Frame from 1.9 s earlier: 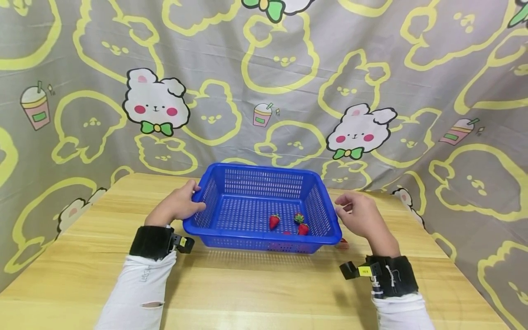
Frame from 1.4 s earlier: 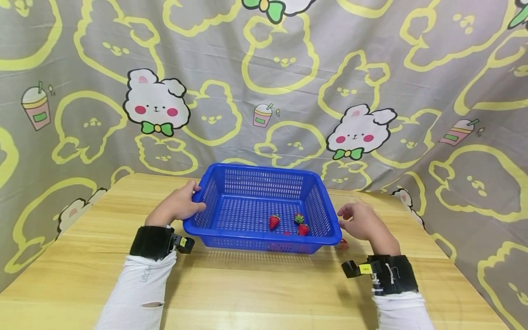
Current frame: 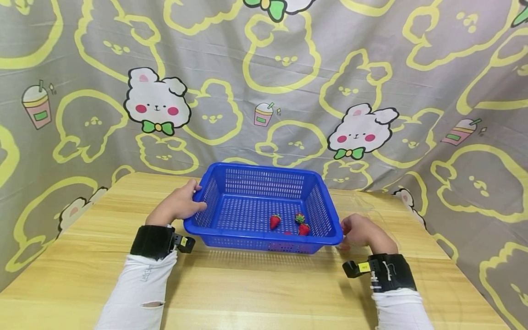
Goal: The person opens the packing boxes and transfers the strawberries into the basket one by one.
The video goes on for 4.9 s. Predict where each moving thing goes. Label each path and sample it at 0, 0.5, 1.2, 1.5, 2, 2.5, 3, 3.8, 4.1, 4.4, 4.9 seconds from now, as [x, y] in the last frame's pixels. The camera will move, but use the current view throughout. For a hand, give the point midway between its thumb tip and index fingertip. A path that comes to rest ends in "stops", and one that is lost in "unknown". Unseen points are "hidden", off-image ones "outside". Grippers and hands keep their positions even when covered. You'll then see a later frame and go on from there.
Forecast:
red strawberry with green leaves: [343, 243] [343, 243] [343, 243] [343, 243] [345, 242] [345, 241] [346, 239] [346, 236] [346, 235] [346, 233] [346, 229]
right hand: [343, 244] [343, 242] [344, 244] [344, 244] [345, 242] [344, 238] [343, 236] [344, 232] [344, 231] [345, 229] [342, 225]

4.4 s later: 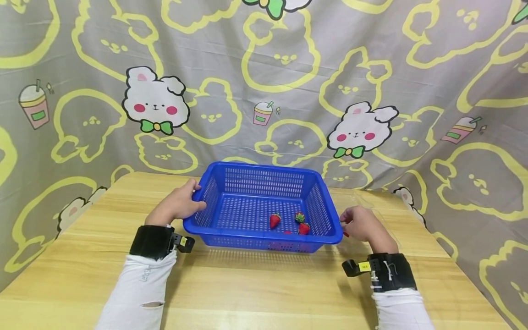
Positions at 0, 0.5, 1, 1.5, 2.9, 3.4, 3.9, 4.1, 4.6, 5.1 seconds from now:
red strawberry with green leaves: [346, 232] [345, 228] [345, 223] [346, 219] [348, 212] [349, 210] [347, 207] [346, 205] [339, 202] [328, 206]
right hand: [344, 228] [342, 224] [342, 222] [342, 221] [343, 214] [343, 210] [341, 207] [339, 206] [332, 202] [321, 207]

